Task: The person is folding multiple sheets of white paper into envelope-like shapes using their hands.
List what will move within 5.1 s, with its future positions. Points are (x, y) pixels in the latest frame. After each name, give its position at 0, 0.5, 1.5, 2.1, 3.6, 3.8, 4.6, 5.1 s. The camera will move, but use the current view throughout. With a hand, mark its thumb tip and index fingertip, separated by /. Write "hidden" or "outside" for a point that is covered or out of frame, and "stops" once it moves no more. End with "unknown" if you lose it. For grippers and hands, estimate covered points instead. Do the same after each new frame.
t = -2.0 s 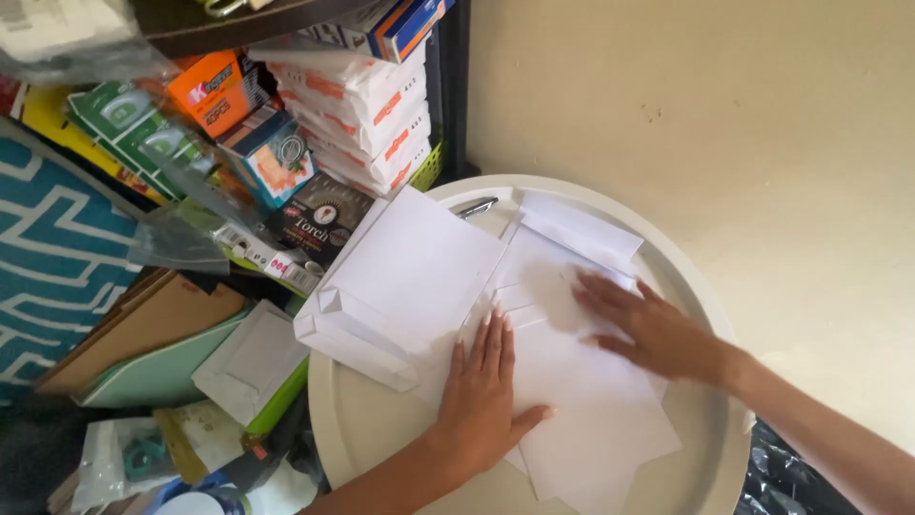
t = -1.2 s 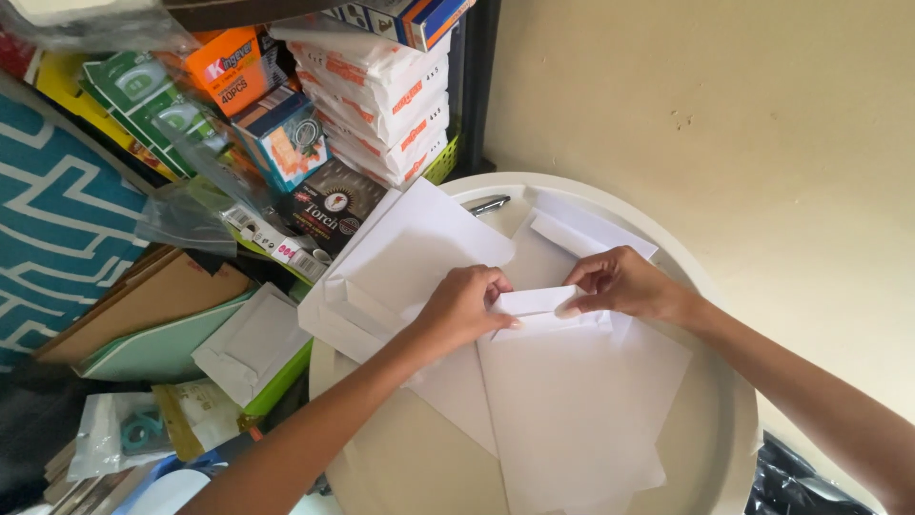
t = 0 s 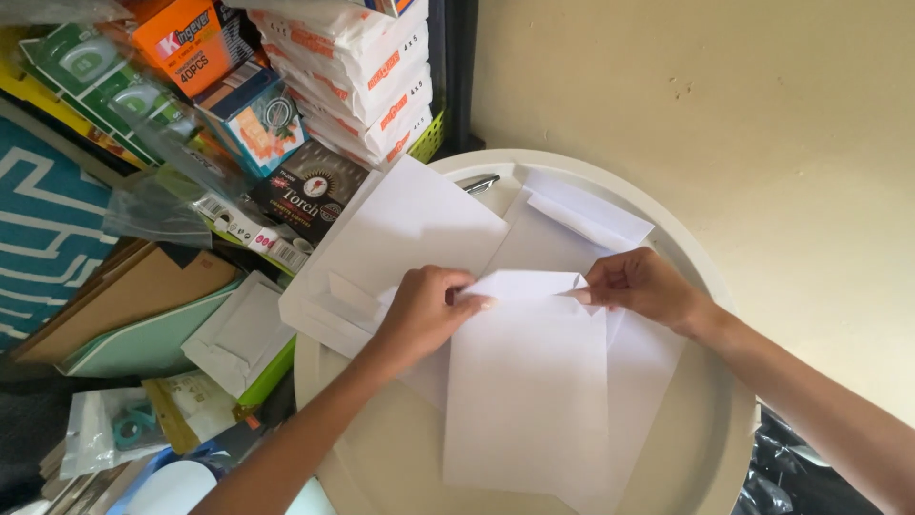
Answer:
folded white paper envelope: (526, 378) (517, 356) (522, 367) (519, 365) (557, 383) (555, 383) (567, 378) (559, 378)
left hand: (479, 302)/(476, 290) (599, 386)/(558, 302) (597, 395)/(575, 313) (489, 312)/(461, 267) (539, 403)/(512, 313) (558, 399)/(514, 311) (604, 391)/(557, 302) (558, 392)/(492, 312)
right hand: (574, 300)/(576, 300) (593, 317)/(569, 287) (576, 307)/(574, 261) (583, 317)/(588, 299) (578, 314)/(586, 303) (566, 308)/(587, 309) (583, 370)/(570, 308) (610, 341)/(589, 295)

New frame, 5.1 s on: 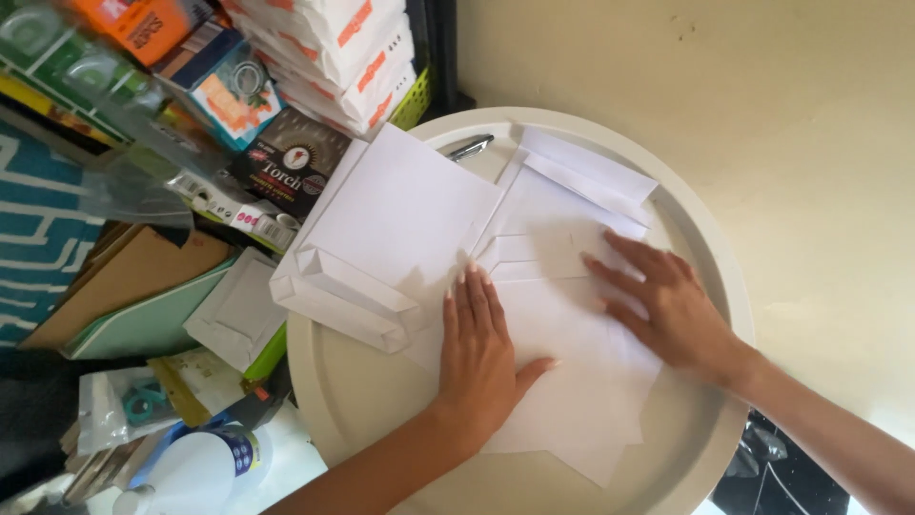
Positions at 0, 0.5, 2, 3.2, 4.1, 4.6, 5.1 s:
folded white paper envelope: (555, 343) (544, 348) (570, 231) (560, 169) (593, 192) (628, 200) (646, 219)
left hand: (554, 357)/(485, 279) (499, 279)/(484, 233) (437, 181)/(438, 129) (490, 112)/(483, 67) (520, 152)/(502, 159) (549, 154)/(530, 149) (567, 154)/(468, 71)
right hand: (608, 304)/(586, 258) (585, 281)/(591, 269) (707, 199)/(778, 130) (692, 93)/(721, 48) (722, 102)/(761, 114) (769, 87)/(804, 120) (819, 99)/outside

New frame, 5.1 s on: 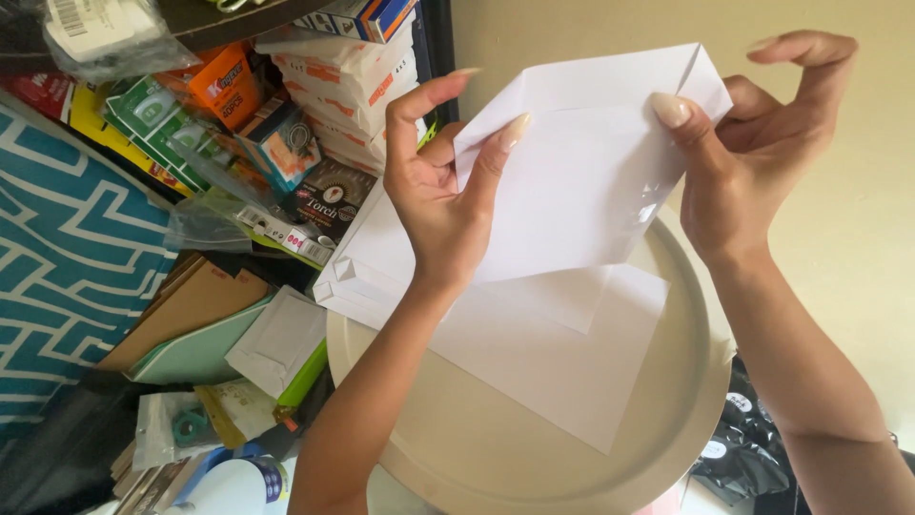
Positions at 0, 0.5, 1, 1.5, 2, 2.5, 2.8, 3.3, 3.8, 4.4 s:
folded white paper envelope: (575, 172) (583, 212) (569, 327) (567, 329) (567, 329) (569, 332) (571, 334) (558, 331) (551, 328) (548, 350)
left hand: (518, 131)/(459, 91) (528, 180)/(487, 134) (552, 311)/(533, 260) (553, 310)/(536, 264) (551, 313)/(538, 267) (547, 316)/(537, 267) (548, 316)/(538, 267) (568, 313)/(541, 265) (540, 348)/(493, 303) (493, 307)/(471, 264)
right hand: (663, 93)/(766, 75) (632, 130)/(715, 88) (537, 255)/(547, 230) (540, 254)/(545, 244) (568, 267)/(545, 237) (560, 297)/(548, 263) (564, 296)/(553, 259) (572, 308)/(540, 255) (574, 303)/(540, 257) (555, 282)/(549, 255)

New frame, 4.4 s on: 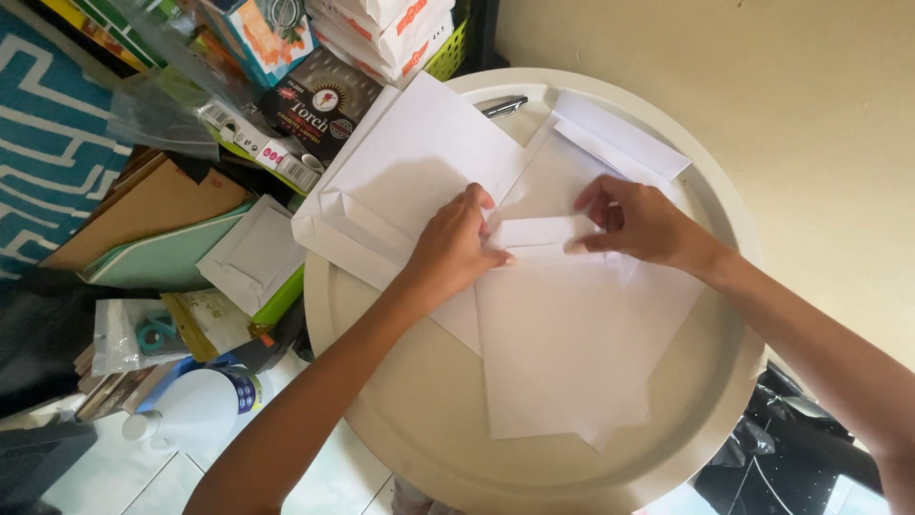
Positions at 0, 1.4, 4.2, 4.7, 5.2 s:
folded white paper envelope: (560, 326) (595, 212) outside outside (676, 78)
left hand: (505, 267)/(488, 212) (557, 172)/(559, 159) outside outside (597, 7)/outside
right hand: (583, 250)/(581, 215) (701, 208)/(721, 184) unknown

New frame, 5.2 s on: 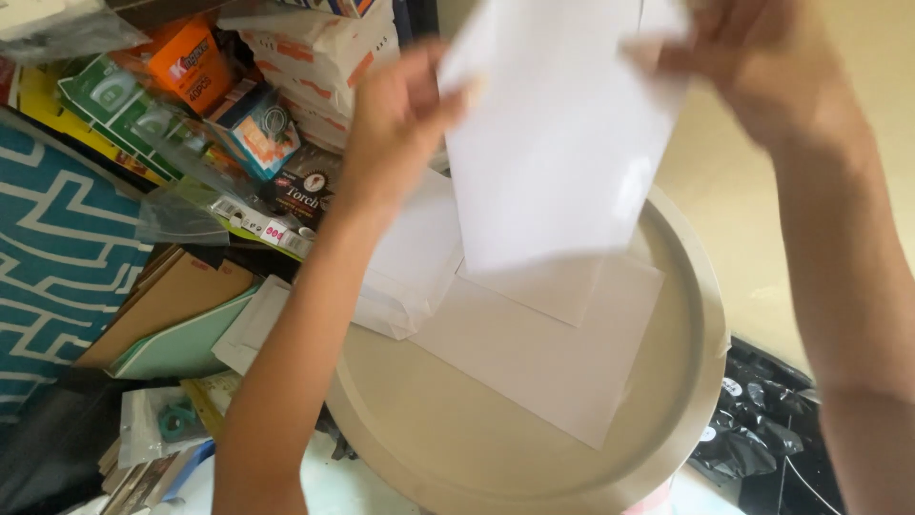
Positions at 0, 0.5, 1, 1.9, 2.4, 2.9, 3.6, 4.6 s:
folded white paper envelope: (555, 129) (541, 319) (535, 315) (532, 303) (537, 283) (537, 269) (455, 256) (495, 230)
left hand: (476, 96)/(471, 74) (480, 246)/(487, 238) (485, 240)/(489, 237) (482, 241)/(488, 235) (506, 223)/(507, 222) (537, 205)/(537, 181) (513, 225)/(529, 226) (507, 377)/(502, 314)
right hand: (620, 100)/(635, 59) (569, 247)/(571, 235) (566, 238)/(562, 230) (559, 230)/(553, 229) (582, 208)/(566, 209) (559, 204)/(566, 230) (584, 284)/(551, 257) (526, 305)/(522, 302)

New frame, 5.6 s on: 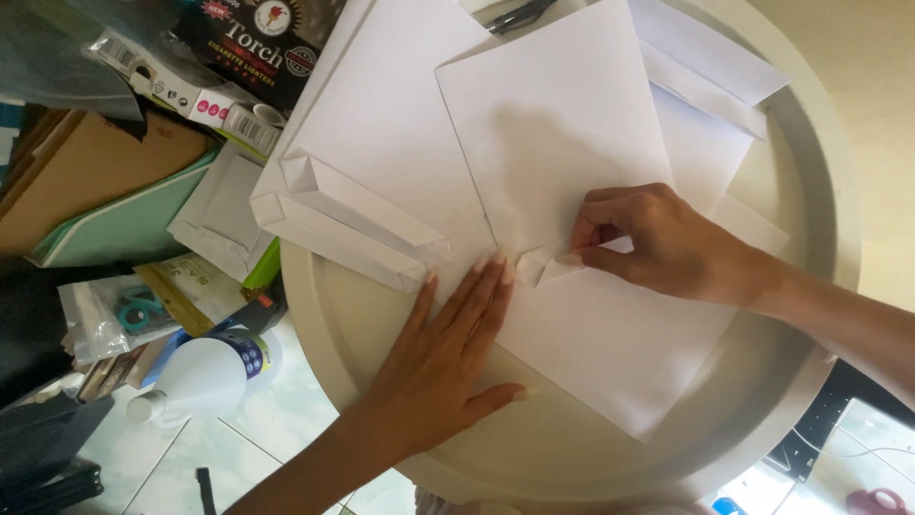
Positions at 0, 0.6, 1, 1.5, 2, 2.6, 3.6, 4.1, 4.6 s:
folded white paper envelope: (562, 136) (600, 150) (596, 153) (590, 154) (592, 158) stops
left hand: (533, 387)/(515, 282) (559, 365)/(507, 257) (552, 370)/(511, 267) (572, 374)/(522, 274) (565, 363)/(474, 273) (587, 393)/(503, 290) (578, 376)/(516, 279) (569, 373)/(486, 281) (580, 392)/(520, 292)
right hand: (580, 255)/(583, 263) (572, 265)/(582, 273) stops

